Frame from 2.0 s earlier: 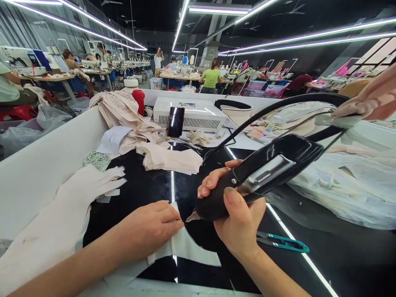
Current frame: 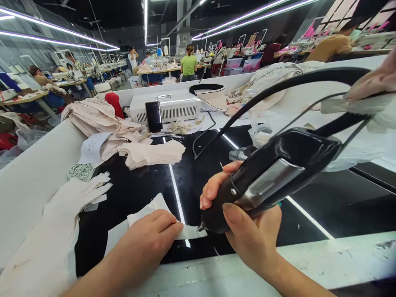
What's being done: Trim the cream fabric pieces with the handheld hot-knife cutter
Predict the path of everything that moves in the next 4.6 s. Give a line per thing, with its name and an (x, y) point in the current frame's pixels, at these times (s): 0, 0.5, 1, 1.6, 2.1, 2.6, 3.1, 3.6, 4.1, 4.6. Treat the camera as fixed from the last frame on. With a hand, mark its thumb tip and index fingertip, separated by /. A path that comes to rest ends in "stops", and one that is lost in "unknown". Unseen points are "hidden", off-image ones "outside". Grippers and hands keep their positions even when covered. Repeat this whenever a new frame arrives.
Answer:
black handheld hot-knife cutter: (269, 179) (263, 172) (235, 171) (218, 168) (225, 155) (322, 123) stops
cream fabric piece: (152, 219) (157, 215) (156, 212) (158, 211) (162, 219) (160, 228) (156, 150) (153, 152) stops
cream fabric piece: (53, 231) (53, 231) (53, 231) (53, 231) (53, 231) (53, 231) (53, 231) (53, 231) (53, 231) (5, 282)
left hand: (172, 232)/(183, 233) (168, 235)/(181, 234) (167, 235)/(183, 232) (165, 231)/(182, 231) (169, 217)/(177, 214) (168, 190)/(169, 197) (144, 136)/(142, 132) (143, 145)/(139, 142) (104, 166)/(100, 163) (84, 190)/(80, 185)
right hand: (224, 200)/(227, 173) (203, 190)/(218, 177) (189, 184)/(203, 176) (178, 180)/(194, 174) (190, 171)/(200, 156) (177, 226)/(164, 207) (171, 151)/(166, 152) (166, 142)/(167, 140) (170, 154)/(164, 152) (161, 178)/(157, 180)

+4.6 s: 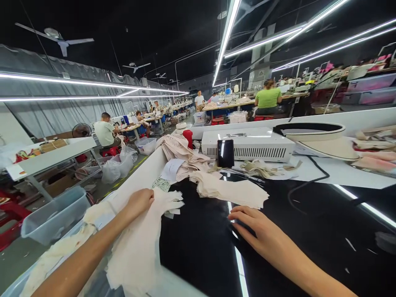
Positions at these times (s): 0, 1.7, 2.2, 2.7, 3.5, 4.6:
cream fabric piece: (140, 235) (221, 258) (223, 257) (253, 239) (240, 243) (242, 246)
left hand: (158, 200)/(155, 195) (232, 237)/(217, 239) (226, 226)/(216, 242) (260, 263)/(251, 254) outside/(257, 271) outside/(267, 283)
right hand: (234, 221)/(228, 222) (216, 275)/(222, 287) unknown

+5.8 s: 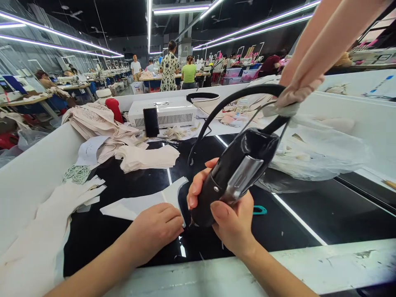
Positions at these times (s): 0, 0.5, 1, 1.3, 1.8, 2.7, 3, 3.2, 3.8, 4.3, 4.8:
black handheld hot-knife cutter: (235, 175) (233, 174) (232, 175) (233, 175) (233, 174) (233, 174) (236, 169) (231, 171) (232, 171) (232, 172) (227, 175)
left hand: (182, 226)/(181, 229) (180, 222)/(185, 227) (179, 215)/(182, 220) (180, 218)/(184, 222) (170, 221)/(183, 222) (172, 223)/(182, 219) (172, 223)/(182, 219) (173, 224)/(181, 218) (171, 223)/(182, 219) (172, 223)/(183, 219) (163, 217)/(180, 214)
right hand: (211, 202)/(208, 172) (202, 197)/(206, 173) (197, 200)/(205, 174) (197, 199)/(204, 172) (197, 199)/(205, 172) (197, 197)/(204, 170) (199, 190)/(205, 166) (197, 190)/(202, 170) (197, 191)/(202, 169) (195, 189)/(201, 169) (193, 190)/(200, 172)

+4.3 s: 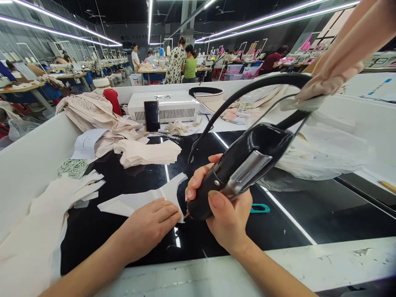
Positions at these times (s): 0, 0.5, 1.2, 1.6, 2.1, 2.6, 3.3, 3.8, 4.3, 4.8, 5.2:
black handheld hot-knife cutter: (239, 170) (236, 173) (252, 163) (242, 162) (241, 163) (242, 164) (254, 168) (245, 168) (248, 168) (247, 162) (225, 161)
cream fabric piece: (150, 199) (151, 199) (149, 229) (147, 227) stops
left hand: (174, 220)/(184, 216) (164, 213)/(181, 210) (170, 224)/(190, 227) (187, 220)/(195, 215) (186, 220)/(191, 212) (186, 220)/(192, 211) (187, 219)/(194, 212) (178, 214)/(186, 207) (173, 220)/(182, 217) stops
right hand: (207, 188)/(211, 167) (204, 189)/(209, 169) (223, 166)/(229, 163) (213, 168)/(225, 165) (213, 169)/(225, 166) (214, 169)/(225, 167) (223, 174)/(230, 170) (214, 175)/(227, 172) (214, 177)/(225, 172) (214, 169)/(220, 163) (195, 169)/(205, 162)

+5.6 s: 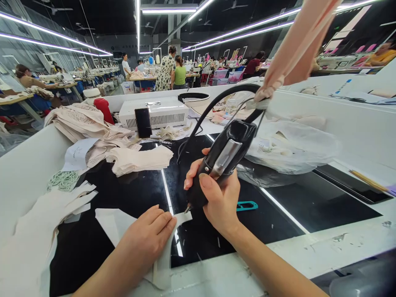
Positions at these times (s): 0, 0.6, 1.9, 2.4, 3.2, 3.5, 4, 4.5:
black handheld hot-knife cutter: (222, 163) (217, 171) (233, 183) (232, 191) (234, 184) (210, 169) (204, 165) (192, 161)
cream fabric piece: (144, 234) (143, 236) (141, 223) (138, 222) (140, 219) stops
left hand: (164, 224)/(176, 220) (165, 224)/(177, 220) (144, 232)/(167, 218) (147, 230)/(166, 224) (175, 265)/(174, 228) (176, 268)/(173, 229) stops
right hand: (195, 170)/(203, 163) (192, 183)/(198, 169) (196, 194)/(211, 180) (190, 204)/(209, 186) (193, 196)/(206, 179) (180, 179)/(193, 169) (176, 175)/(186, 163) (166, 171)/(176, 163)

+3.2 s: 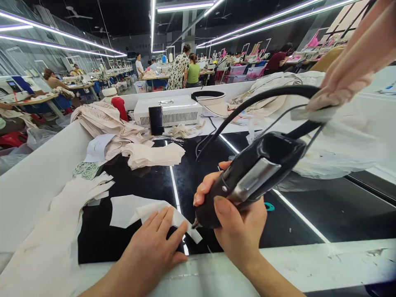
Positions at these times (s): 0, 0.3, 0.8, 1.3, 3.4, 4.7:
black handheld hot-knife cutter: (251, 179) (225, 165) (219, 161) (206, 156) (230, 162) (258, 180)
cream fabric piece: (152, 211) (152, 211) (152, 212) (152, 212) (174, 219) (167, 216)
left hand: (184, 258)/(184, 223) (185, 261)/(184, 224) (185, 262)/(184, 224) (185, 262)/(185, 225) (165, 214)/(167, 213) (183, 232)/(195, 230)
right hand: (208, 189)/(220, 174) (195, 173)/(207, 165) (191, 169)/(200, 159) (181, 164)/(191, 158) (198, 176)/(221, 153) (214, 193)/(238, 176)

